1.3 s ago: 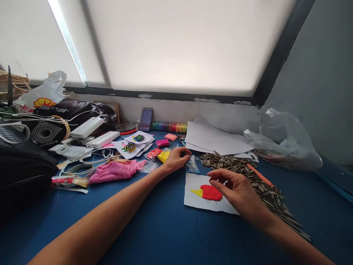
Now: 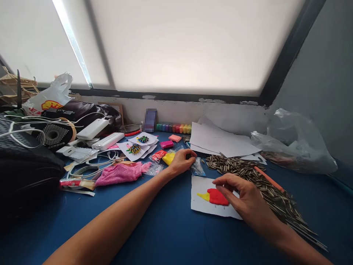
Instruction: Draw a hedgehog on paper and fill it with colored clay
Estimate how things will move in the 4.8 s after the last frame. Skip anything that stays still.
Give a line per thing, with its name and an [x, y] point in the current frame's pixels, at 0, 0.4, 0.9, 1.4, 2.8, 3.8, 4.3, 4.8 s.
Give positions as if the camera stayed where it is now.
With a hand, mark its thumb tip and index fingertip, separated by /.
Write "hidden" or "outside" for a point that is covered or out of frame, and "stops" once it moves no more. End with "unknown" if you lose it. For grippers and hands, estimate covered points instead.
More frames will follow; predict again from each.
left hand: [195, 159]/[198, 158] [194, 159]/[198, 158] [194, 158]/[198, 158] [200, 159]/[204, 156] [208, 180]/[212, 167] [207, 180]/[212, 167] [208, 180]/[212, 167] [204, 154]/[209, 148]
right hand: [216, 185]/[213, 186] [213, 186]/[213, 194] [211, 191]/[207, 195] [213, 191]/[207, 193] [220, 196]/[206, 195] [218, 196]/[205, 196] [219, 196]/[206, 198] [224, 192]/[211, 185]

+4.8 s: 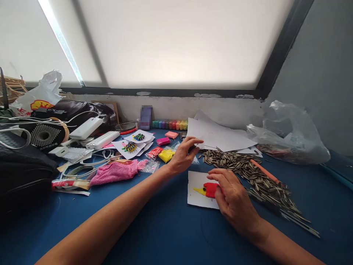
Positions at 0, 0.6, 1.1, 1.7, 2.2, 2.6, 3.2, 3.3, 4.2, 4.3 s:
clear bag of black clay: [192, 152] [202, 160] [206, 167] [205, 169] [206, 173] [207, 168] stops
left hand: [200, 149]/[204, 142] [209, 152]/[206, 154] [215, 163]/[215, 159] [207, 159]/[203, 161] [179, 154]/[182, 143] [175, 149]/[177, 142] [189, 161]/[191, 153] [189, 160]/[190, 154] [183, 145]/[187, 139] [178, 139]/[183, 137]
right hand: [220, 186]/[207, 179] [219, 176]/[216, 171] [219, 173]/[217, 173] [220, 173]/[220, 174] [221, 172]/[220, 173] [222, 170]/[220, 176] [223, 169]/[221, 174] [222, 170]/[221, 175] [223, 168]/[223, 172] [223, 168]/[223, 172]

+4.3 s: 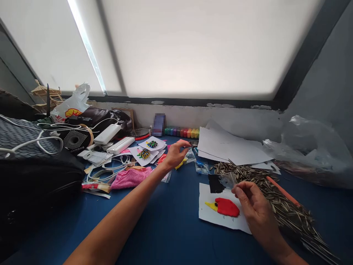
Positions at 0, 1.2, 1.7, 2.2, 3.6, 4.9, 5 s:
clear bag of black clay: [221, 183] [225, 173] [216, 174] hidden hidden hidden hidden
clear bag of blue clay: [202, 168] [201, 165] [206, 161] [231, 178] [234, 175] stops
left hand: [189, 150]/[194, 148] [199, 169]/[201, 164] [214, 169]/[215, 160] [234, 180]/[230, 176] [233, 174]/[225, 175] [232, 170]/[227, 174] [232, 170]/[225, 174]
right hand: [236, 186]/[235, 190] [238, 179]/[236, 178] [233, 177]/[228, 171] [233, 180]/[230, 189] [241, 178]/[239, 186] [251, 173]/[249, 181] [250, 174]/[250, 177]

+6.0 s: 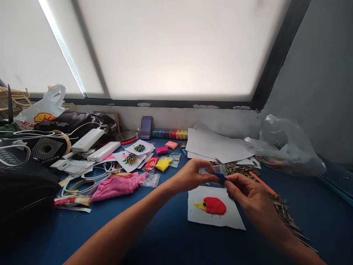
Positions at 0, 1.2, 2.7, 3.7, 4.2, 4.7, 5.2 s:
clear bag of blue clay: [218, 174] [216, 180] [212, 180] [178, 163] stops
left hand: [224, 180]/[219, 177] [223, 181]/[216, 184] [217, 182]/[215, 184] [224, 175]/[226, 186] [223, 173]/[222, 182] [230, 179]/[234, 188] [223, 166]/[213, 181]
right hand: [223, 180]/[222, 184] [221, 185]/[215, 179] [222, 186]/[221, 192] [223, 181]/[218, 177] [222, 180]/[219, 172] [217, 186]/[212, 177] [224, 176]/[220, 180]

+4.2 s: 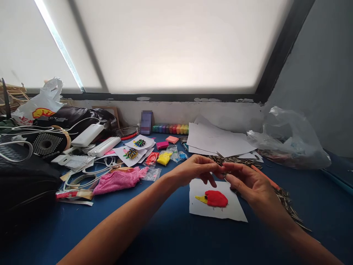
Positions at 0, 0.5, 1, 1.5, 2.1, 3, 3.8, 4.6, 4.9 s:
left hand: [227, 166]/[225, 176] [235, 172]/[238, 181] [227, 159]/[216, 174] [235, 171]/[225, 184] [233, 176]/[224, 185] [226, 170]/[219, 172] [190, 147]/[191, 145] [182, 151]/[183, 154] [181, 152]/[182, 153]
right hand: [225, 173]/[222, 165] [221, 179]/[215, 171] [228, 169]/[223, 173] [225, 178]/[221, 175] [225, 176]/[219, 176] [234, 171]/[233, 171] [217, 183]/[217, 185] [216, 184]/[222, 195] [216, 183]/[222, 194]

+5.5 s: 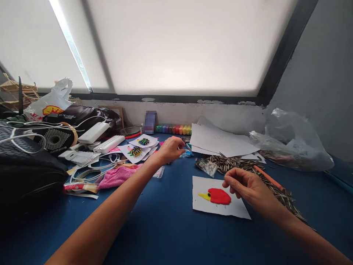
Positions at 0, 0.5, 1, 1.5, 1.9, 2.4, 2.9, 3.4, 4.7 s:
clear bag of blue clay: [186, 152] [206, 146] [221, 170] stops
left hand: [184, 152]/[186, 150] [198, 144]/[200, 140] [215, 162]/[215, 158] [227, 169]/[222, 163] [226, 169]/[223, 162] [226, 168]/[224, 162] [226, 168]/[224, 162] [230, 169]/[226, 162] [229, 167]/[222, 162]
right hand: [222, 175]/[224, 185] [224, 174]/[225, 180] [229, 169]/[227, 176] [227, 171]/[225, 180] [226, 172]/[225, 179] [226, 175]/[223, 177] [223, 177]/[223, 179] [225, 173]/[230, 170] [228, 174]/[228, 173]

